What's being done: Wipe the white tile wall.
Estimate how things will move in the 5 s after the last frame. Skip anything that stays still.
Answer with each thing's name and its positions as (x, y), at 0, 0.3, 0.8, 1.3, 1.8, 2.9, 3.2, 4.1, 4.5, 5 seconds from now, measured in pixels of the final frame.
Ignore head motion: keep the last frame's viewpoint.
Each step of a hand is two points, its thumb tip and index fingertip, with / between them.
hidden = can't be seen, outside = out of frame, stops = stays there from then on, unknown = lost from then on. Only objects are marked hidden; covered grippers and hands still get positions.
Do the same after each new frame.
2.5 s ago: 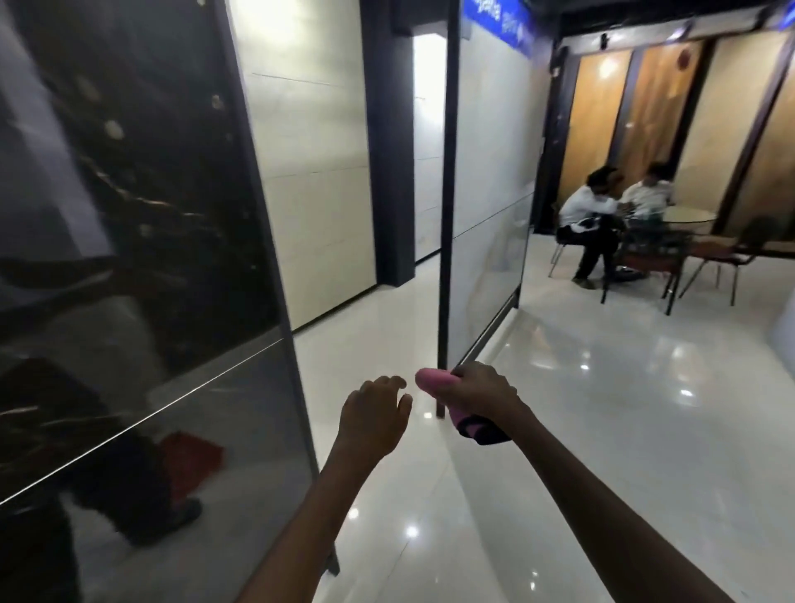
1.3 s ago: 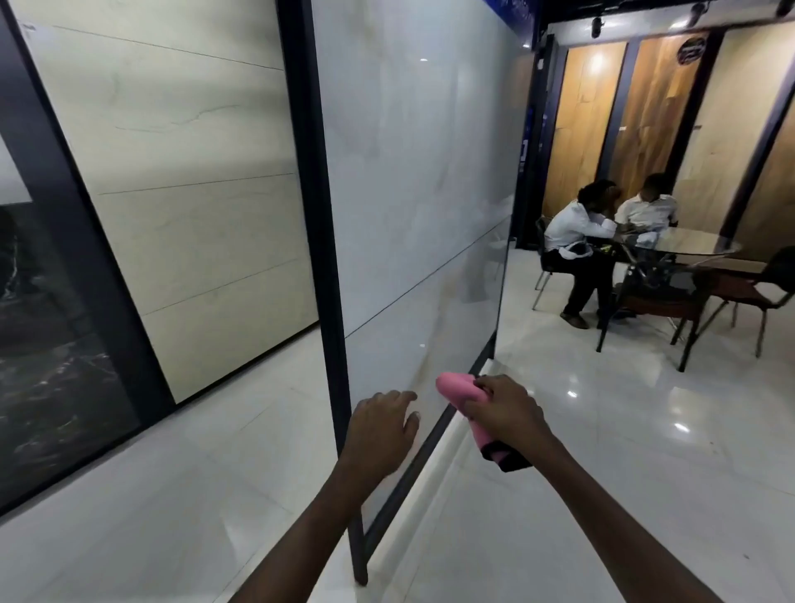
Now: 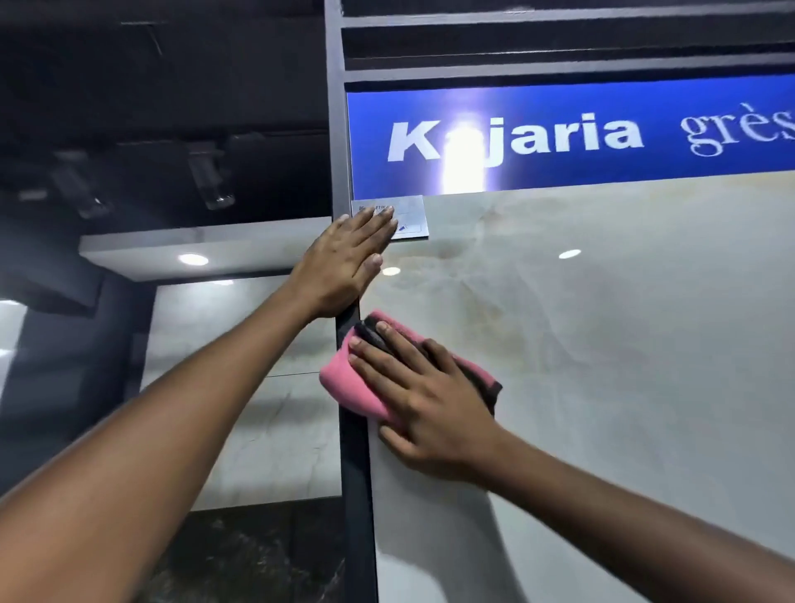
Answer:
pink cloth with black trim: (404, 373) (557, 242) (478, 370) (409, 539) (574, 398) (613, 576) outside outside outside outside
left hand: (380, 254)/(391, 218) (393, 289)/(394, 250) (408, 319)/(405, 273) (409, 336)/(407, 287) (421, 399)/(418, 348) (447, 573)/(437, 498) (447, 583)/(436, 510) outside outside outside
right hand: (380, 425)/(352, 358) (526, 239)/(531, 193) (458, 397)/(433, 332) (396, 585)/(360, 500) (538, 419)/(544, 345) (617, 591)/(594, 503) outside outside outside outside

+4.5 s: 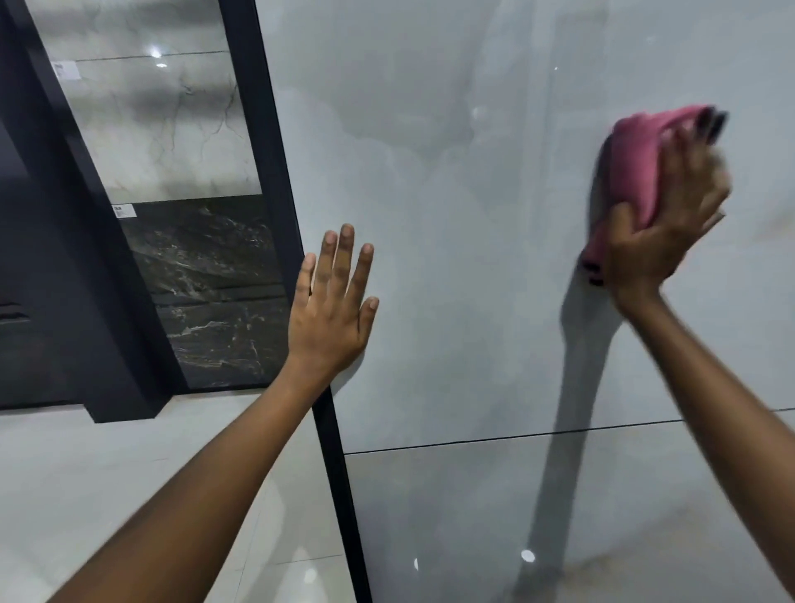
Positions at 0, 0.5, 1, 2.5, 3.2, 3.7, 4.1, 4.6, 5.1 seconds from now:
pink cloth with black trim: (648, 187) (520, 303) (457, 276) outside outside outside outside outside (595, 241)
left hand: (373, 292)/(361, 241) (370, 285)/(360, 230) (351, 154)/(324, 82) outside outside outside outside (511, 78)/outside (505, 126)/(498, 52)
right hand: (589, 229)/(636, 172) (500, 319)/(489, 275) (447, 290)/(418, 255) outside outside outside outside outside (580, 273)/(543, 230)

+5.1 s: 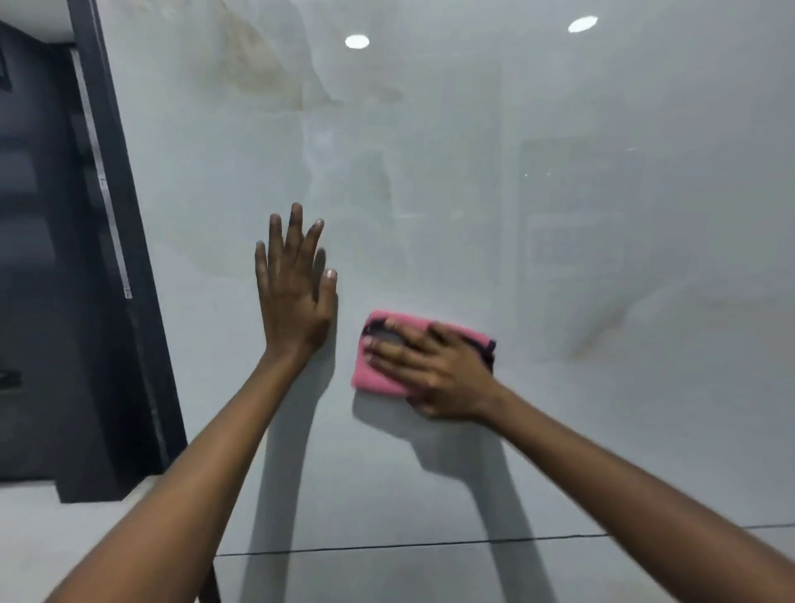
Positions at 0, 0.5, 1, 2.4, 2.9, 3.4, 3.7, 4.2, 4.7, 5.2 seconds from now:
pink cloth with black trim: (422, 357) (465, 318) (578, 265) (649, 266) (475, 421) (630, 142) (498, 277) (542, 120) outside outside
left hand: (325, 269)/(315, 221) (328, 350)/(325, 305) (331, 421)/(326, 382) (398, 389)/(386, 346) (398, 351)/(391, 308) (389, 242)/(375, 193) (404, 215)/(396, 163) (394, 142)/(384, 91) (415, 21)/outside (417, 27)/outside
right hand: (412, 384)/(374, 347) (428, 354)/(424, 313) (554, 277)/(574, 219) (631, 275)/(657, 211) (469, 430)/(438, 397) (608, 140)/(663, 82) (495, 282)/(463, 239) (512, 135)/(524, 69) outside outside

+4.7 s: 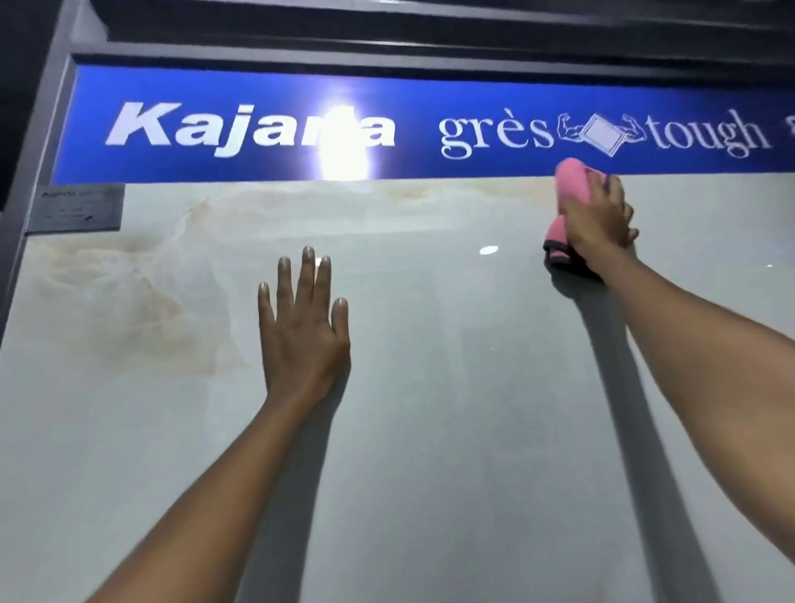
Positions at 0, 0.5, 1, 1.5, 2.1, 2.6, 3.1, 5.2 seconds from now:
pink cloth with black trim: (580, 219) (523, 191) (517, 392) (574, 372) (643, 345) (694, 400) outside outside
left hand: (333, 299)/(317, 255) (334, 305)/(294, 259) (412, 339)/(384, 297) (458, 386)/(448, 337) (468, 515)/(452, 454) outside/(465, 597) outside outside/(525, 593)
right hand: (561, 199)/(581, 177) (500, 175)/(504, 154) (526, 409)/(480, 357) (553, 395)/(534, 337) (616, 356)/(632, 296) (674, 418)/(667, 359) outside outside

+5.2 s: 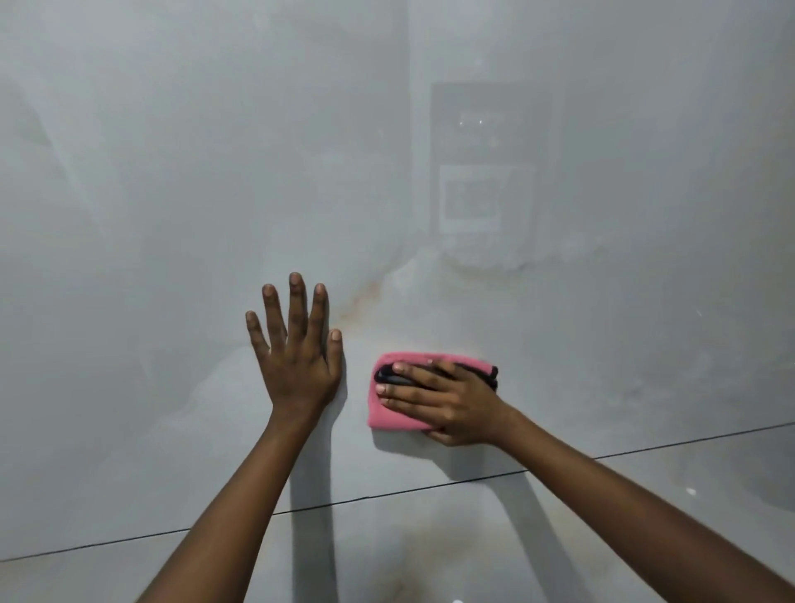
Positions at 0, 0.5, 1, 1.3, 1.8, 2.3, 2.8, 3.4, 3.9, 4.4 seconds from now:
pink cloth with black trim: (429, 393) (549, 87) outside (471, 31) outside outside outside (668, 6) outside (661, 155)
left hand: (328, 323)/(312, 278) (296, 212)/(270, 155) (290, 62)/outside (288, 51)/outside outside outside outside (498, 11)/outside (481, 154)/(476, 98) (476, 279)/(461, 235)
right hand: (425, 395)/(388, 368) (524, 84)/(564, 4) outside (443, 53)/outside outside outside (587, 34)/outside (615, 60)/outside outside (644, 159)/(650, 106)

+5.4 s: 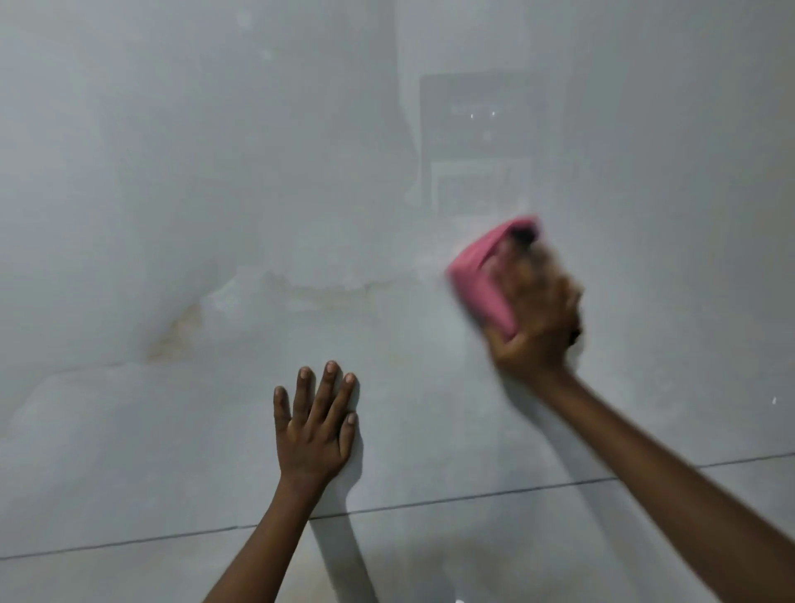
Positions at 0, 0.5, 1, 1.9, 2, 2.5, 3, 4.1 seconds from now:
pink cloth with black trim: (512, 283) (623, 277) (497, 488) (556, 204) (631, 95) (499, 228) outside outside
left hand: (347, 405)/(343, 364) (390, 423)/(388, 380) (390, 414)/(390, 375) (402, 239)/(389, 180) (388, 171)/(365, 106) (392, 137)/(367, 63) outside outside
right hand: (470, 335)/(474, 289) (602, 265)/(644, 209) (499, 487)/(464, 476) (535, 235)/(530, 170) (625, 98)/(660, 8) (488, 264)/(444, 221) outside outside

